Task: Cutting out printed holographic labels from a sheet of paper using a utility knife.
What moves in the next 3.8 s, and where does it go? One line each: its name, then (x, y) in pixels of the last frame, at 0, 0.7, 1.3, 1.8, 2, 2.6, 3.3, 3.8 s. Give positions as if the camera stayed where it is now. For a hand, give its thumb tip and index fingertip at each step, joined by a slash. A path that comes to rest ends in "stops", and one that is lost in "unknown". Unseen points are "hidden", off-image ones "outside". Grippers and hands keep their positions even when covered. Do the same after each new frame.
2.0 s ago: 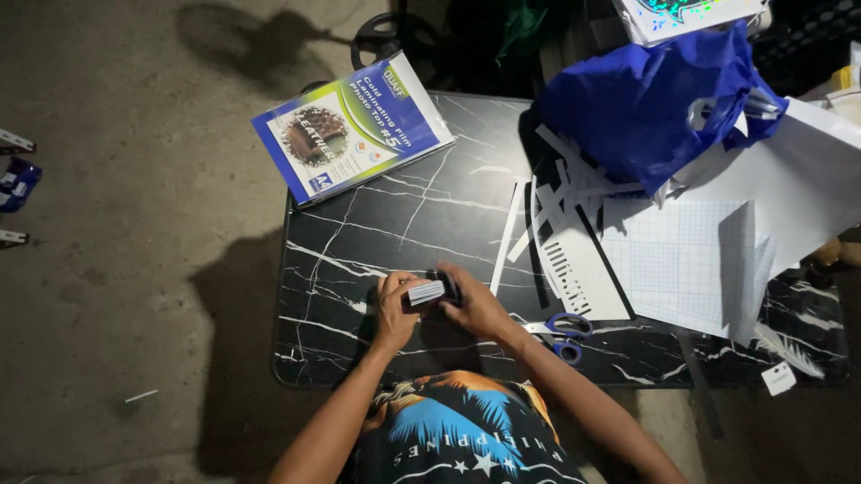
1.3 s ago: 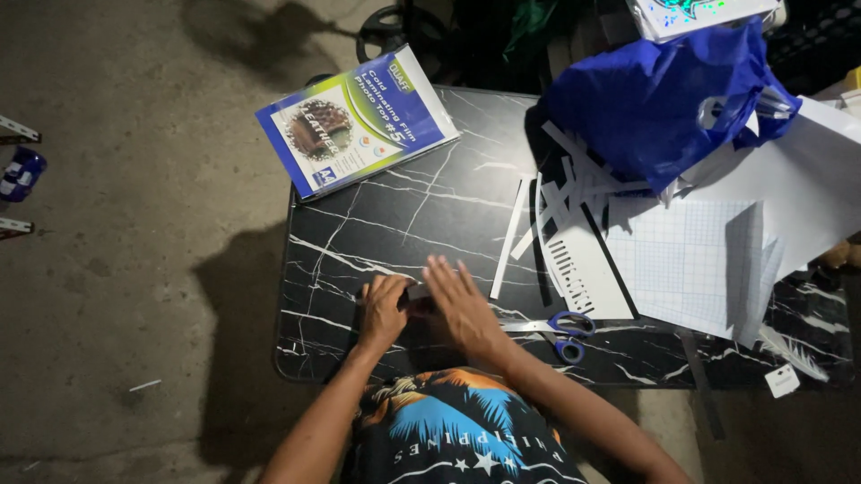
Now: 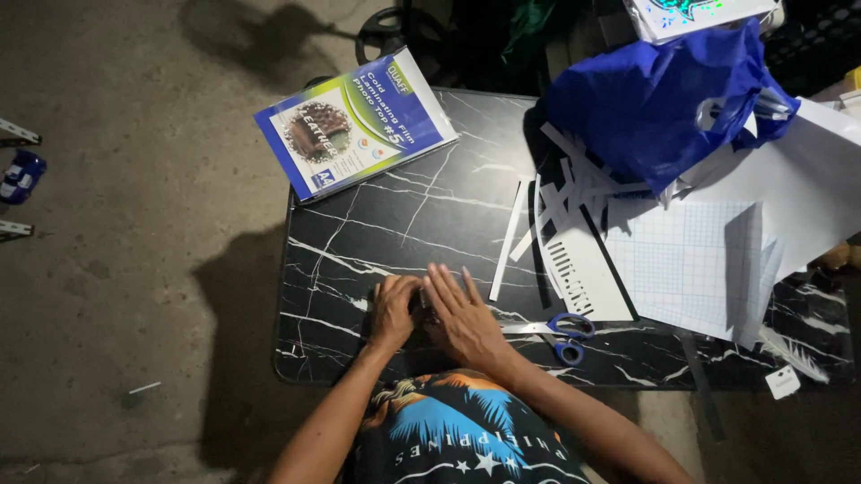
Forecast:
stack of business cards: (420, 304) (440, 294) (447, 298) (452, 327) (449, 329) (438, 355) (449, 298) (438, 304)
left hand: (418, 297)/(420, 283) (435, 300)/(423, 301) (445, 304)/(439, 301) (458, 322)/(460, 309) (461, 323)/(462, 314) (448, 348)/(465, 335) (427, 312)/(427, 302) (419, 302)/(413, 301)
right hand: (444, 317)/(429, 275) (432, 347)/(442, 255) (443, 339)/(450, 251) (443, 383)/(461, 266) (445, 382)/(458, 268) (465, 351)/(446, 291) (478, 307)/(472, 293) (454, 329)/(481, 272)

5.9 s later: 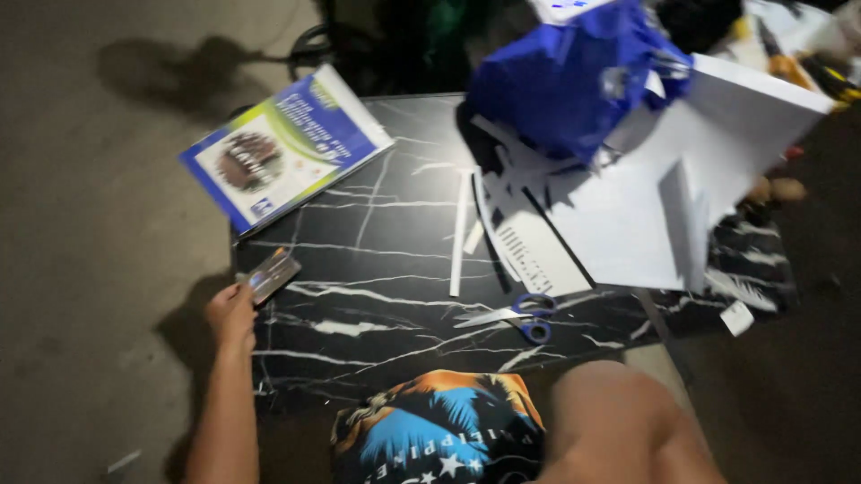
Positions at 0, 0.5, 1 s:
left hand: (248, 283)/(249, 282) (245, 274)/(245, 276) (309, 306)/(301, 295)

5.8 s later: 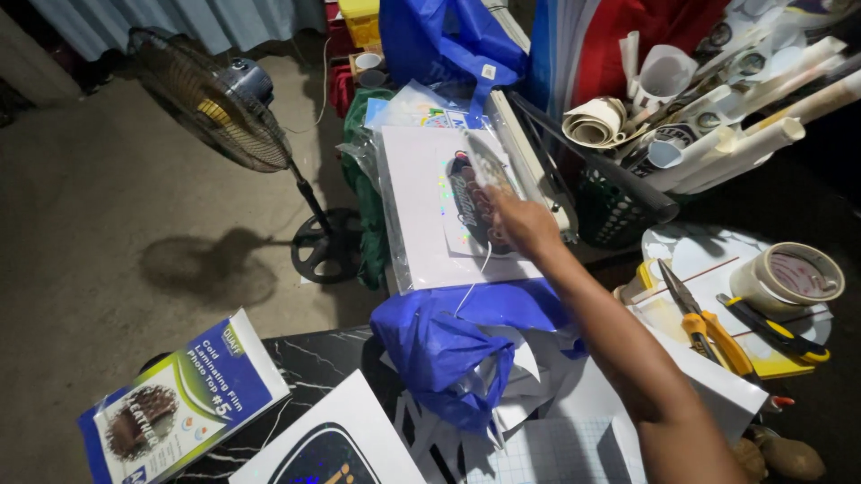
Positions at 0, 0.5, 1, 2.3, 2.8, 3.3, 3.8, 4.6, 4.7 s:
holographic "HE'S MINE" label sheet: (491, 181) (484, 199) (503, 204) stops
white grid-printed backing sheets: (572, 450) (572, 450) (572, 450) (600, 462) (633, 471) (406, 446) (325, 476) (312, 399) (312, 399)
right hand: (499, 214)/(491, 191) (475, 243)/(485, 231) (538, 411)/(527, 402) outside outside outside outside outside outside

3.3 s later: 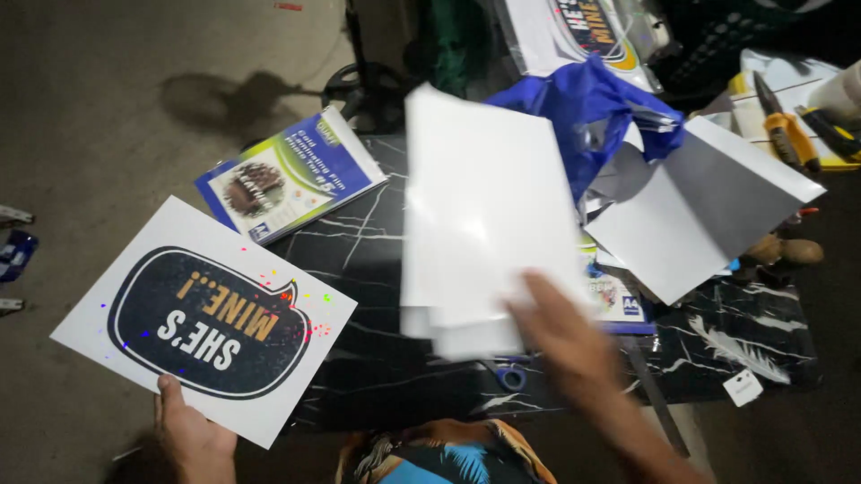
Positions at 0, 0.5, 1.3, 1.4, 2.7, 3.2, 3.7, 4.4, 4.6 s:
holographic "SHE'S MINE" label sheet: (204, 323) (211, 327) (363, 288) (366, 285) hidden (404, 290) (398, 279) (388, 279) (389, 278)
white grid-printed backing sheets: (491, 222) (400, 270) (388, 205) stops
blue-handled scissors: (503, 372) (503, 372) (521, 328) (544, 308) (608, 301) stops
yellow and black utility knife: (837, 137) (837, 137) (837, 137) (837, 137) (842, 120) hidden hidden (467, 319) (462, 316)
left hand: (165, 376)/(173, 348) (163, 377)/(175, 359) (312, 290)/(321, 288) (318, 288)/(327, 288) unknown
right hand: (547, 318)/(527, 297) (421, 351)/(404, 323) (538, 350)/(543, 333) (552, 334)/(558, 321) (836, 151)/(852, 134) unknown

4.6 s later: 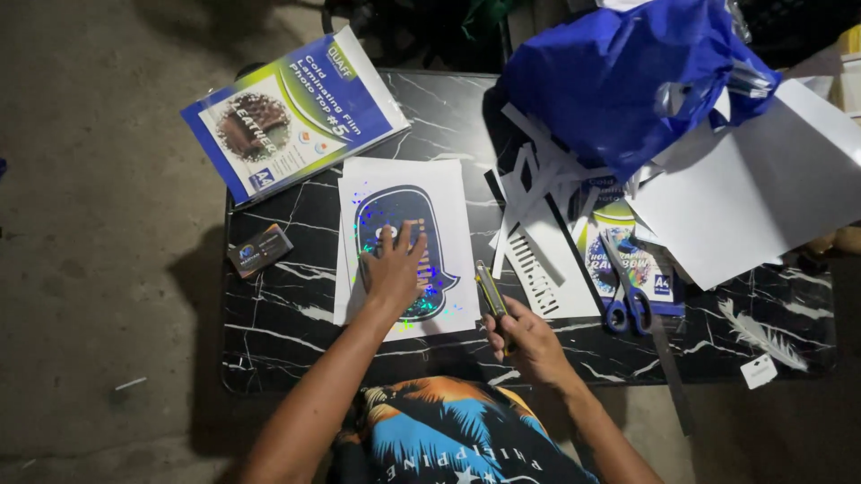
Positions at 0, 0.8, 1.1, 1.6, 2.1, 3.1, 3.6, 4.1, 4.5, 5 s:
yellow and black utility knife: (492, 300) (485, 260) (481, 239) (464, 216) (431, 182) (422, 179) stops
right hand: (505, 318)/(487, 298) (498, 279)/(489, 283) (491, 261)/(487, 259) (473, 244)/(479, 230) (454, 219)/(446, 186) (449, 215)/(441, 185) stops

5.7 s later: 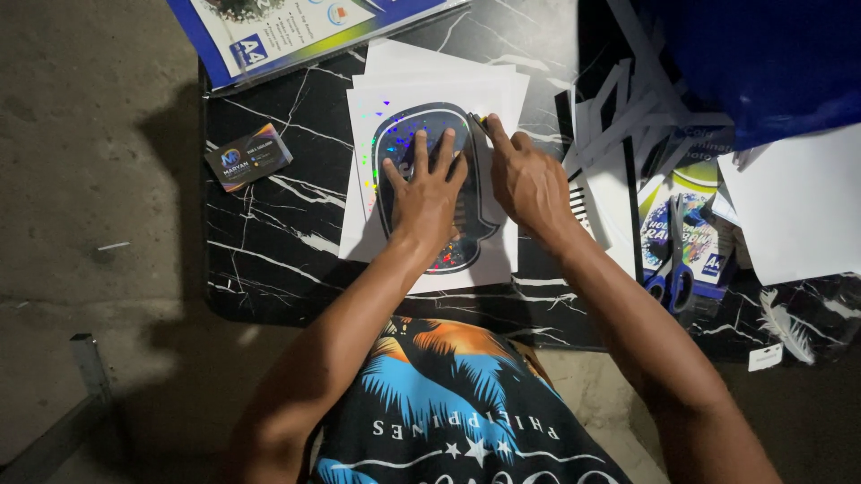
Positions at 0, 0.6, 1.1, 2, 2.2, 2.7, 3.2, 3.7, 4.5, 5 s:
yellow and black utility knife: (484, 126) (484, 129) (485, 132) (487, 143) (492, 149) (485, 141) (485, 147) (486, 153) (488, 163) (491, 170)
left hand: (456, 240)/(464, 156) (454, 237)/(465, 152) (452, 235)/(467, 150) (447, 214)/(470, 149) (446, 212)/(465, 150) (446, 201)/(463, 147) (448, 200)/(463, 146) (447, 202)/(464, 146) (452, 204)/(465, 145) (454, 228)/(466, 144)
right hand: (497, 157)/(493, 114) (496, 162)/(494, 119) (493, 165)/(496, 124) (490, 172)/(503, 130) (495, 178)/(503, 132) (491, 176)/(491, 137) (492, 183)/(494, 142) (492, 189)/(496, 149) (498, 200)/(500, 161) (499, 206)/(501, 167)

